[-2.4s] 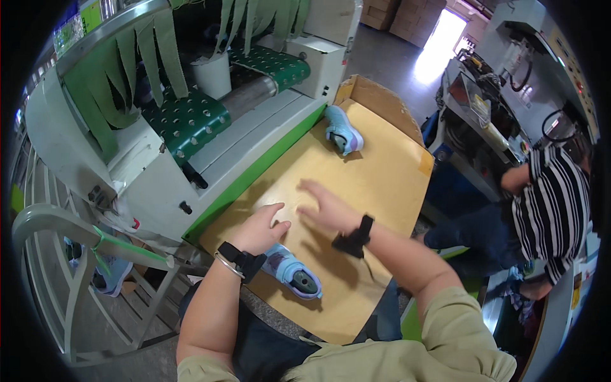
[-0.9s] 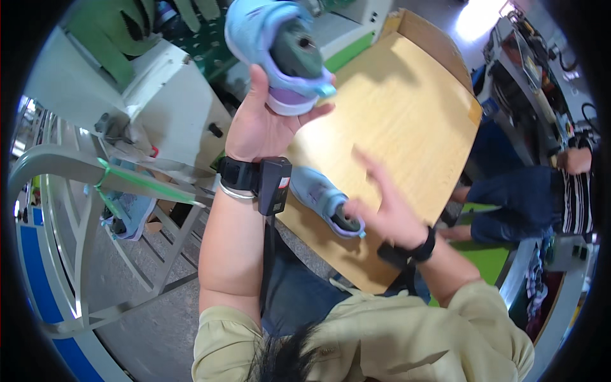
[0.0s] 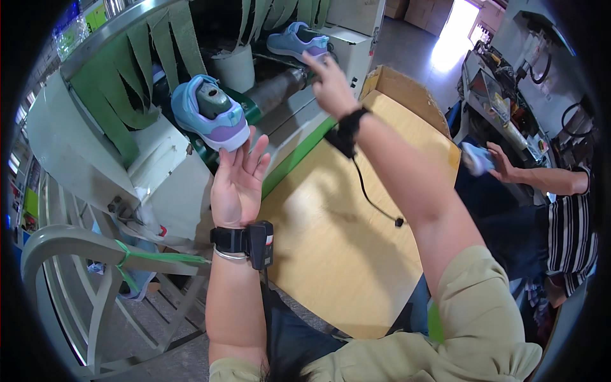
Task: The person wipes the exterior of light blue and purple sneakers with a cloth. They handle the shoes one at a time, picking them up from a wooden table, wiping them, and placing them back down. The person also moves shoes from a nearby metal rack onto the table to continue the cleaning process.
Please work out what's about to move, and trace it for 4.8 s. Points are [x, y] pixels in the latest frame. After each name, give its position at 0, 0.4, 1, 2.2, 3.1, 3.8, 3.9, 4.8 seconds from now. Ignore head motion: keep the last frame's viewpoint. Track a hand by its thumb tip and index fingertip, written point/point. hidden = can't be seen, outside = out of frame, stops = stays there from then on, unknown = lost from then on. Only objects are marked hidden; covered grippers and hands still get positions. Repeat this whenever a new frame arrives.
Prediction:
light blue and purple sneaker: [210, 113] [184, 99] [184, 99] [184, 99] [184, 99] hidden hidden hidden
light blue and purple sneaker: [300, 44] [279, 36] [279, 36] [279, 36] hidden hidden hidden hidden
light blue and purple sneaker: [477, 159] [477, 159] [381, 108] [319, 239] [328, 240] [332, 240] [332, 240] [350, 146]
light blue and purple sneaker: hidden hidden hidden hidden [352, 164] [360, 171] [362, 172] [210, 122]
left hand: [218, 148]/[241, 131] [257, 164]/[268, 157] [284, 167]/[287, 163] [327, 210]/[321, 205] [324, 218]/[319, 207] [318, 191]/[304, 174] [315, 184]/[298, 168] [207, 139]/[243, 117]
right hand: [314, 85]/[304, 56] [325, 226]/[316, 196] [366, 102]/[374, 96] [332, 247]/[329, 223] [333, 245]/[330, 223] [370, 148]/[376, 135] [367, 140]/[372, 129] [373, 160]/[385, 121]

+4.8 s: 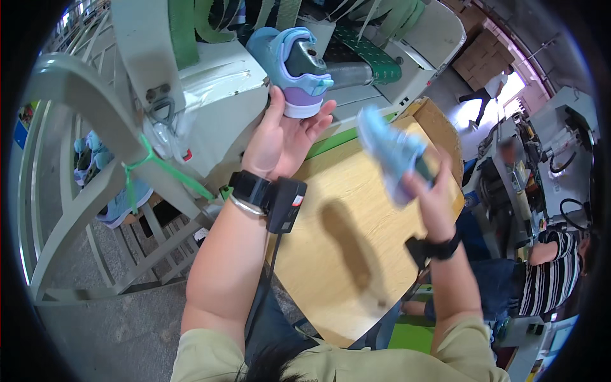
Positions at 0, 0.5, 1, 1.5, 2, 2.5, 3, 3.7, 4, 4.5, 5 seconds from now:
light blue and purple sneaker: [394, 153] [372, 26] [372, 26] [372, 26] [372, 26] [372, 26] [372, 26] [372, 26] hidden hidden hidden
light blue and purple sneaker: [291, 69] [275, 56] [272, 9] [272, 9] [272, 9] [272, 9] [272, 9] [272, 9] [272, 9] hidden hidden
light blue and purple sneaker: hidden hidden [501, 214] [501, 214] [400, 136] [362, 216] [348, 235] [374, 190] [404, 120] [342, 64] [314, 52]
light blue and purple sneaker: hidden hidden hidden hidden hidden hidden hidden [426, 133] [426, 133] [409, 177] [422, 178]
left hand: [273, 84]/[313, 82] [280, 100]/[310, 98] [324, 154]/[328, 156] [319, 152]/[324, 153] [328, 151]/[333, 153] [334, 161]/[338, 161] [321, 164]/[325, 163] [328, 169]/[308, 163] [323, 139]/[356, 148] [270, 84]/[304, 76] [286, 92]/[315, 89]
right hand: [407, 174]/[427, 146] [354, 113]/[357, 84] unknown

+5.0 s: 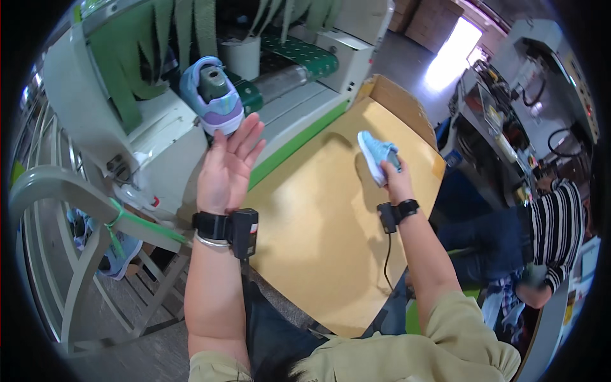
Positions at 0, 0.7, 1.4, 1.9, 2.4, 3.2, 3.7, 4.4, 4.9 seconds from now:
light blue and purple sneaker: [212, 95] [200, 81] [200, 81] [200, 81] hidden hidden hidden hidden hidden
light blue and purple sneaker: [380, 158] [296, 34] [296, 34] [296, 34] hidden hidden hidden hidden hidden
light blue and purple sneaker: hidden hidden [497, 358] [497, 358] [497, 358] [465, 364] [490, 360] [478, 309] [443, 290]
left hand: [214, 129]/[240, 116] [252, 148]/[268, 136] [263, 166]/[269, 160] [254, 169]/[263, 162] [229, 178]/[247, 181] [292, 191]/[285, 197] [384, 216]/[372, 209] [439, 290]/[432, 289] [409, 273]/[409, 280]
right hand: [379, 162]/[391, 153] [307, 166]/[292, 145] unknown

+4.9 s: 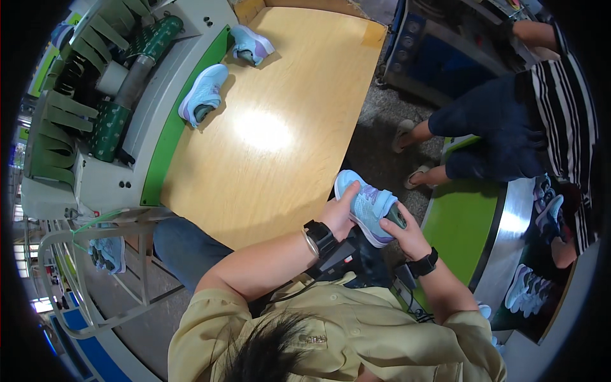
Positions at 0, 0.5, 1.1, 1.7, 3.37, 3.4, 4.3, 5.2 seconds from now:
light blue and purple sneaker: [369, 207] [370, 204] [374, 200] [377, 175] [258, 178] [263, 177] [272, 181] [280, 226]
left hand: [354, 182]/[366, 189] [358, 187]/[368, 191] [358, 189]/[371, 193] [361, 172]/[376, 174] [267, 197]/[260, 165] [273, 198]/[266, 166] [275, 202]/[257, 161] [273, 216]/[266, 200]
right hand: [381, 222]/[383, 199] [387, 223]/[386, 205] [385, 233]/[389, 190] [414, 200]/[384, 179] [301, 195]/[295, 146] [301, 194]/[295, 146] [298, 179]/[290, 165] [318, 214]/[307, 203]

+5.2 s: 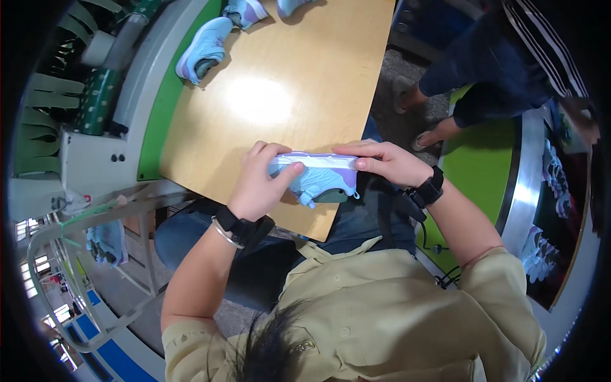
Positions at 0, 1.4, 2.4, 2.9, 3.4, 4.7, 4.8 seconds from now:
light blue and purple sneaker: [315, 177] [312, 179] [306, 168] [305, 173] [407, 132] [396, 94] [396, 93]
left hand: [300, 168]/[289, 152] [299, 164]/[292, 155] [259, 160]/[277, 152] [281, 176]/[274, 153] [374, 133]/[376, 125] [399, 121]/[400, 112] [399, 121]/[400, 113]
right hand: [352, 163]/[337, 152] [313, 164]/[311, 157] [313, 144]/[312, 148] [319, 144]/[319, 152] [485, 136]/[432, 99] [415, 87]/[433, 80] [413, 87]/[434, 79]

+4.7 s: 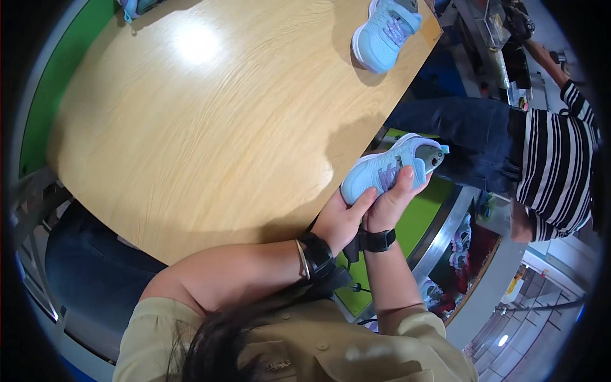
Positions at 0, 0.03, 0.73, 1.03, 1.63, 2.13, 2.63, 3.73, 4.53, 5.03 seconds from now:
light blue and purple sneaker: [138, 8] [138, 8] [138, 8] [138, 8] [138, 8] [138, 8] [138, 8] [138, 8] outside [154, 101]
light blue and purple sneaker: [392, 169] [392, 168] [402, 186] [416, 249] [196, 289] [85, 255] [61, 268] [42, 292] [42, 292] [74, 222]
light blue and purple sneaker: [386, 33] [386, 33] [386, 33] [386, 33] [386, 33] [354, 36] [136, 183] [128, 150] hidden hidden
light blue and purple sneaker: hidden hidden hidden [110, 39] [110, 39] [110, 39] [110, 39] [208, 95] hidden hidden
left hand: [372, 189]/[372, 171] [373, 190]/[372, 173] [373, 195]/[364, 173] [361, 251]/[364, 204] [143, 192]/[142, 152] [156, 214]/[89, 172] [129, 228]/[71, 199] [136, 164]/[77, 102] unknown
right hand: [411, 168]/[423, 157] [410, 166]/[424, 157] [395, 174]/[407, 155] [370, 234]/[402, 180] [277, 257]/[286, 191] [348, 53]/[359, 18] [156, 107]/[154, 69] [232, 108]/[274, 44] outside [139, 137]/[166, 61]

